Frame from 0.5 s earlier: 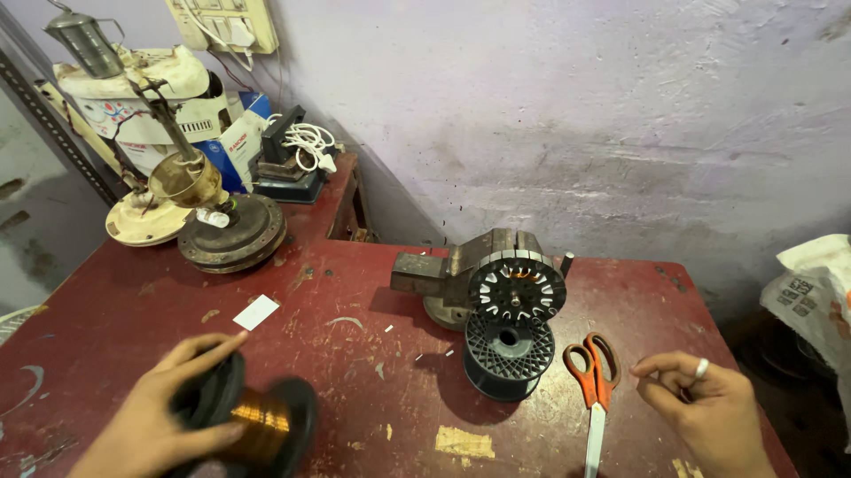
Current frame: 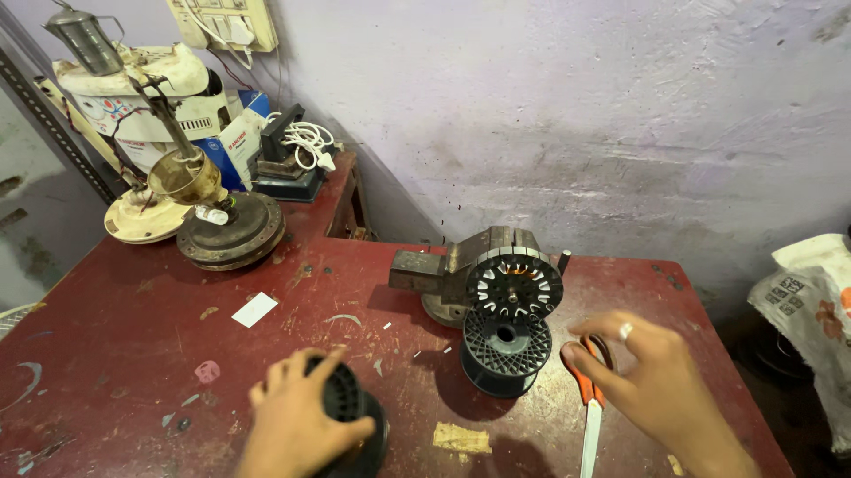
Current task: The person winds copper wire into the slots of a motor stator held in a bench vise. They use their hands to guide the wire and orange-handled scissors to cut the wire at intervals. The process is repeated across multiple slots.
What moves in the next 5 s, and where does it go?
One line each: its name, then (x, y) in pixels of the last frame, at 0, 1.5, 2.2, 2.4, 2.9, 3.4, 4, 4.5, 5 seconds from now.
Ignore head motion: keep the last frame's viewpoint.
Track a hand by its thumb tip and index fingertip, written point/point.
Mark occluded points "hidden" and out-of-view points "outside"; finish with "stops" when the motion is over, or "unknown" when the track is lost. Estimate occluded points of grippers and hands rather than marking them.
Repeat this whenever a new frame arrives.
large black spool of copper wire: (338, 425) (356, 411) stops
thin copper wire strand: (565, 340) (531, 248) (532, 273) (518, 282) (517, 282) (520, 313) (501, 385) (499, 299) (568, 279)
left hand: (363, 436)/(339, 348) (526, 280)/(533, 252) (511, 279)/(529, 244) (499, 275)/(521, 253) (485, 275)/(504, 243) (500, 275)/(515, 258) (527, 278)/(520, 247) (496, 266)/(503, 250) (534, 295)/(535, 283)
right hand: (574, 357)/(579, 331) (534, 235)/(548, 235) (540, 272)/(547, 272) (522, 286)/(526, 286) (519, 293)/(522, 297) (520, 341)/(528, 356) (489, 471)/(506, 470) (502, 296)/(508, 299) (583, 281)/(578, 291)

